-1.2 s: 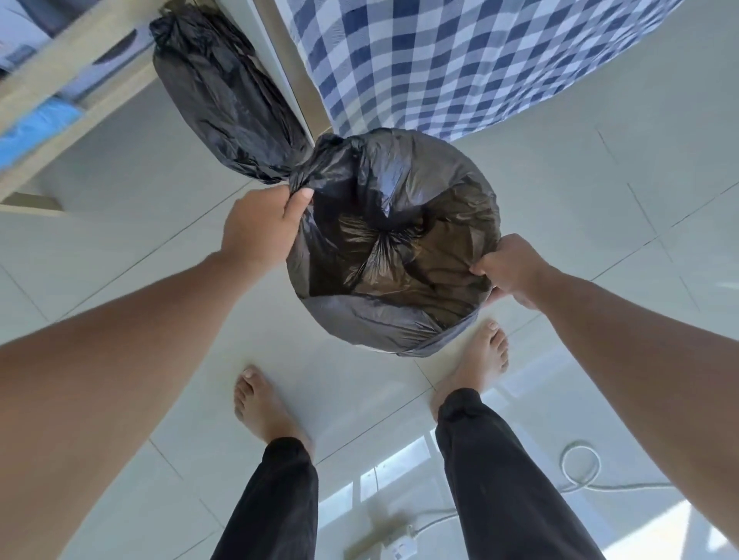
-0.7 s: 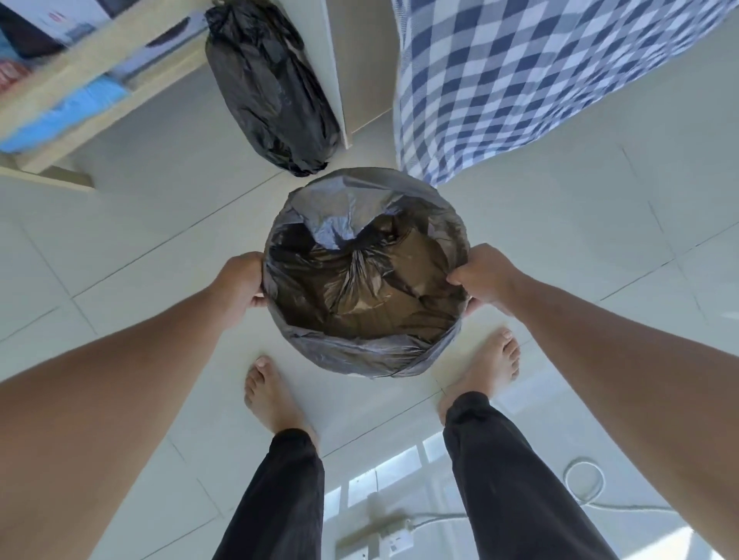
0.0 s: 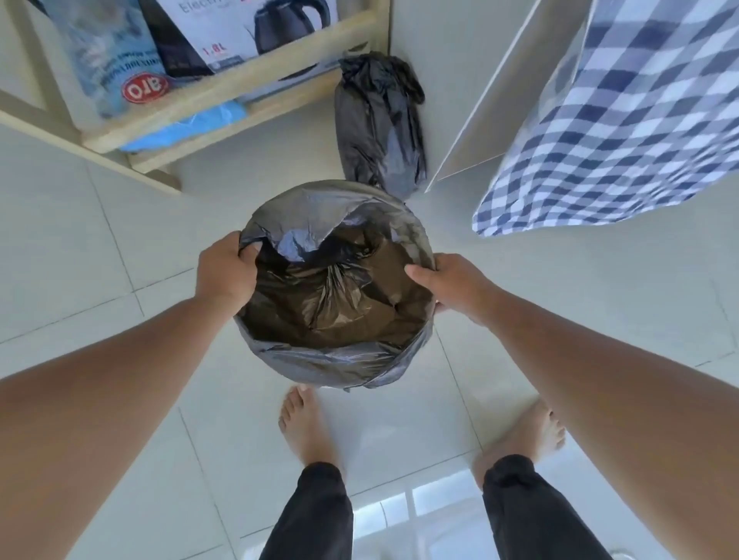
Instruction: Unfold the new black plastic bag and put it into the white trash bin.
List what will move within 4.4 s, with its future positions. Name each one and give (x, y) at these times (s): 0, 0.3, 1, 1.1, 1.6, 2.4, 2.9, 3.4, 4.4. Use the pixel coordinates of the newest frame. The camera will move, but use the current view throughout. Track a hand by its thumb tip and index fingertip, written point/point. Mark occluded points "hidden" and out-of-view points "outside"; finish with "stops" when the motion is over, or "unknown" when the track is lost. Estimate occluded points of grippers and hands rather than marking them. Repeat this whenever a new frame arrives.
white trash bin with black liner: (336, 284) (276, 231) (258, 207) (265, 197) (338, 135) (377, 150) (377, 150) hidden hidden
small tied black garbage bag: (380, 122) (380, 122) (380, 138) (395, 154) (484, 268) (554, 274) (679, 340) hidden hidden
left hand: (254, 238)/(250, 251) (183, 213)/(181, 225) (170, 213)/(172, 228) (183, 216)/(185, 228) (286, 204)/(287, 202) (548, 297)/(558, 240) (694, 322)/(697, 322) unknown
right hand: (407, 265)/(413, 272) (375, 163)/(374, 182) (409, 166)/(403, 168) (440, 180)/(433, 187) (530, 287)/(529, 298) (610, 321)/(608, 328) outside unknown

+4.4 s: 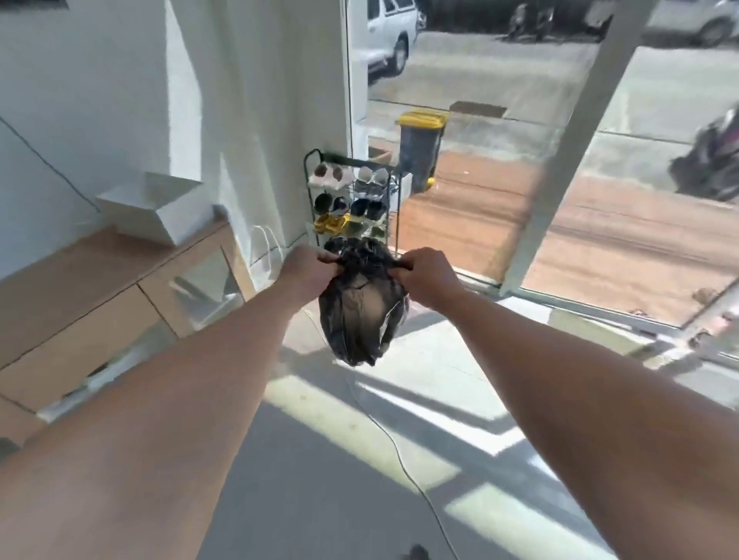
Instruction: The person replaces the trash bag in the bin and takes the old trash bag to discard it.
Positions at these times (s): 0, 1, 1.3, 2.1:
small tied black garbage bag: (363, 306) (514, 224) (513, 242) (489, 342)
left hand: (350, 264)/(350, 262) (502, 213)/(505, 216) (501, 236)/(504, 238) (483, 336)/(482, 336)
right hand: (398, 268)/(399, 274) (534, 218)/(530, 223) (532, 242)/(526, 245) (509, 344)/(509, 343)

